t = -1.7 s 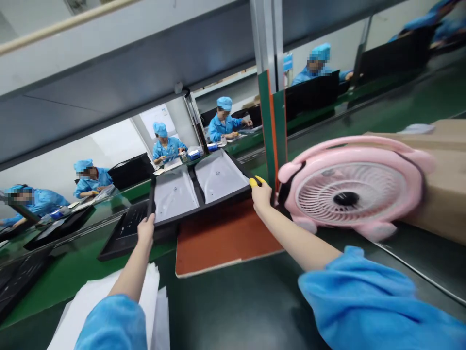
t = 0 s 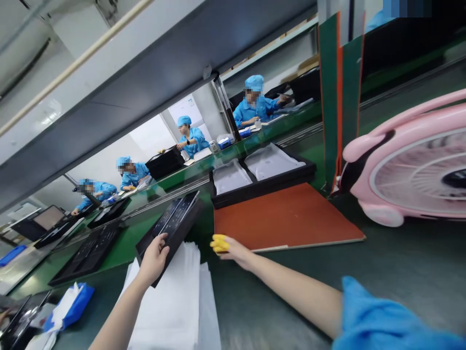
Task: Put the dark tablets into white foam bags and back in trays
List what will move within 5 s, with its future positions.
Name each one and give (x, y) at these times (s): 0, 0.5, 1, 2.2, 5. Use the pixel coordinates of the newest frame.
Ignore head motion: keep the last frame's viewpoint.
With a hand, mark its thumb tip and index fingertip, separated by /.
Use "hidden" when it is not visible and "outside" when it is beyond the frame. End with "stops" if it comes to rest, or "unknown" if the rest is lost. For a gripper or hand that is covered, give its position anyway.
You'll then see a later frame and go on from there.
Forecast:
black tray: (170, 233) (209, 274) hidden (279, 265) (286, 254)
dark tablet: (181, 212) (217, 247) hidden (286, 228) outside
dark tablet: (162, 223) (185, 231) hidden (229, 236) (229, 236)
white foam bag: (166, 301) (166, 301) (166, 301) (152, 292) hidden
left hand: (168, 247)/(170, 236) (145, 262)/(135, 267) unknown

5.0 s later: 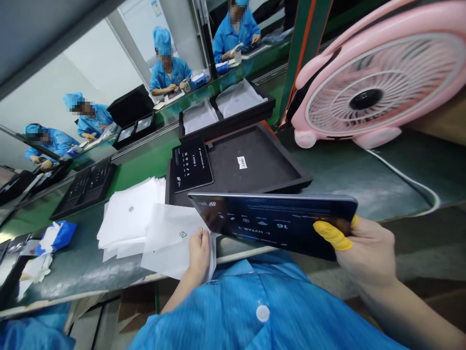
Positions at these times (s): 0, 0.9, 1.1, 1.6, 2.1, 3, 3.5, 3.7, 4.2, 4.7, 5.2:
dark tablet: (275, 224) (242, 221) (225, 214) (217, 199) (185, 215) (217, 184) (245, 170) (254, 165) (260, 160) stops
white foam bag: hidden (164, 239) (149, 218) (185, 194) (185, 216) (216, 185) (245, 170) (254, 166) (260, 160) stops
right hand: (309, 225)/(310, 226) (268, 214)/(269, 215) (251, 208)/(251, 207) (238, 192)/(238, 193) (211, 202)/(220, 210) (257, 102)/(253, 106) (239, 161)/(236, 160) (236, 202)/(233, 201) (233, 197)/(228, 195) (180, 147)/(182, 143) (168, 145)/(178, 144)

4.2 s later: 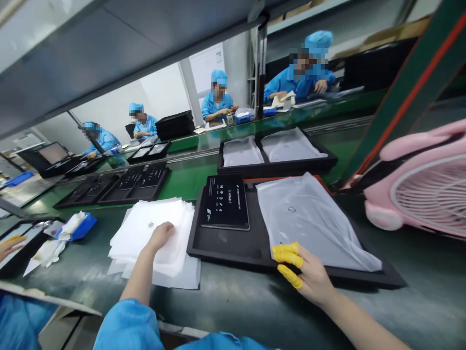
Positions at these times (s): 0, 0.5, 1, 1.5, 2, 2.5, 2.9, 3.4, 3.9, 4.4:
dark tablet: (226, 201) (229, 205) (230, 203) (243, 174) (262, 224) (244, 232) (255, 229) (250, 233) (234, 222) (211, 211)
white foam bag: (149, 229) (146, 225) (146, 223) (144, 232) (186, 236) (195, 242) (196, 234) (215, 216) (224, 219) (222, 215)
left hand: (171, 227)/(172, 226) (171, 222)/(174, 226) (169, 219)/(168, 221) (174, 214)/(175, 219) (208, 225)/(211, 230) (193, 214)/(197, 218) (202, 217)/(205, 223) (212, 221)/(213, 229) (237, 195)/(237, 204) (274, 213)/(267, 209)
right hand: (282, 265)/(275, 260) (219, 177)/(221, 173) (207, 172)/(217, 173) (234, 155)/(243, 153) (295, 225)/(295, 222) (282, 244)/(281, 244) (292, 233)/(289, 231) (290, 234)/(288, 235) (268, 222)/(266, 216) (248, 207)/(247, 212)

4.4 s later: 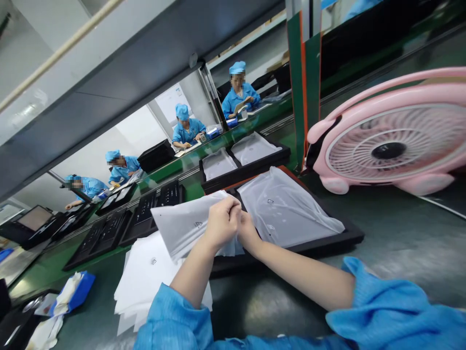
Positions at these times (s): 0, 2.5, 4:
black tray: (266, 226) (240, 158) (236, 158)
dark tablet: (285, 208) (257, 143) (251, 143)
dark tablet: (200, 228) (219, 161) (216, 160)
white foam bag: (285, 208) (257, 143) (251, 143)
white foam bag: (195, 227) (219, 161) (216, 160)
black tray: (149, 212) (149, 212) (177, 193)
dark tablet: (168, 195) (168, 195) (192, 177)
dark tablet: (145, 208) (145, 208) (170, 187)
left hand: (245, 213)/(241, 211) (204, 170)/(204, 173) (205, 195)/(200, 196)
right hand: (226, 214)/(229, 219) (284, 135)/(287, 130) (229, 221)/(226, 223)

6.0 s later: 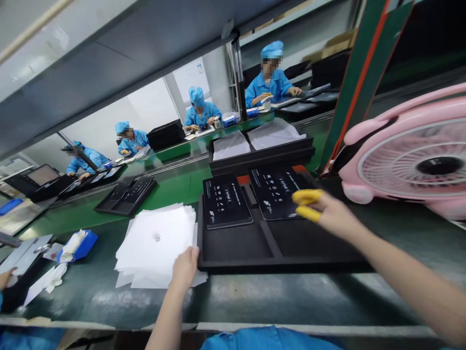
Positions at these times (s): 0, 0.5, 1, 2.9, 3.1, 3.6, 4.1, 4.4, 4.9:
dark tablet: (280, 193) (284, 194) (285, 194) (274, 238) (269, 241) (260, 228) (250, 225) (289, 208) (277, 191)
dark tablet: (226, 202) (234, 190) stops
white foam bag: (156, 240) (156, 239) (157, 237) (204, 252) (204, 239) (218, 211) (241, 224) (281, 209) (275, 191)
left hand: (194, 250)/(193, 256) (181, 228)/(183, 234) (182, 221)/(182, 229) (201, 212)/(203, 219) (211, 207)/(211, 213) (258, 208)/(260, 218) (293, 230)/(295, 236) (237, 196)/(230, 196) (241, 189)/(237, 189)
right hand: (297, 218)/(295, 206) (255, 265)/(255, 262) (265, 179)/(265, 174) (303, 238)/(304, 238) (297, 248)/(305, 253) (287, 224)/(285, 225) (273, 222)/(273, 229) (299, 192)/(300, 191) (320, 128)/(326, 126)

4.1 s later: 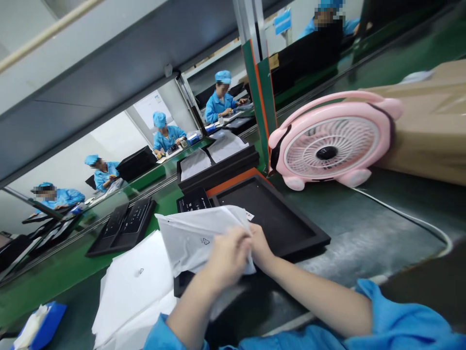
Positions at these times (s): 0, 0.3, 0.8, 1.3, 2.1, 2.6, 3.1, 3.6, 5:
dark tablet: (208, 243) (229, 220) (226, 204) (253, 214) (267, 215) stops
dark tablet: (194, 203) (194, 203) (194, 203) (194, 203) (191, 221) (199, 220) (178, 213) (203, 228) (204, 245)
white foam bag: (204, 243) (228, 220) (226, 204) (253, 214) (267, 215) stops
white foam bag: (136, 278) (136, 278) (136, 278) (136, 278) (128, 280) (128, 276) (127, 277) hidden (162, 245)
left hand: (242, 237)/(247, 241) (195, 217)/(191, 218) (202, 208)/(201, 207) (238, 219)/(235, 213) (171, 259)/(167, 264) (160, 261)/(165, 265) (143, 262)/(146, 262) unknown
right hand: (230, 232)/(234, 238) (232, 204)/(238, 201) (240, 147)/(245, 144) (254, 198)/(253, 195) (196, 205)/(192, 197) (186, 196)/(191, 195) (176, 199)/(182, 192) (229, 218)/(237, 215) (221, 239)/(225, 239)

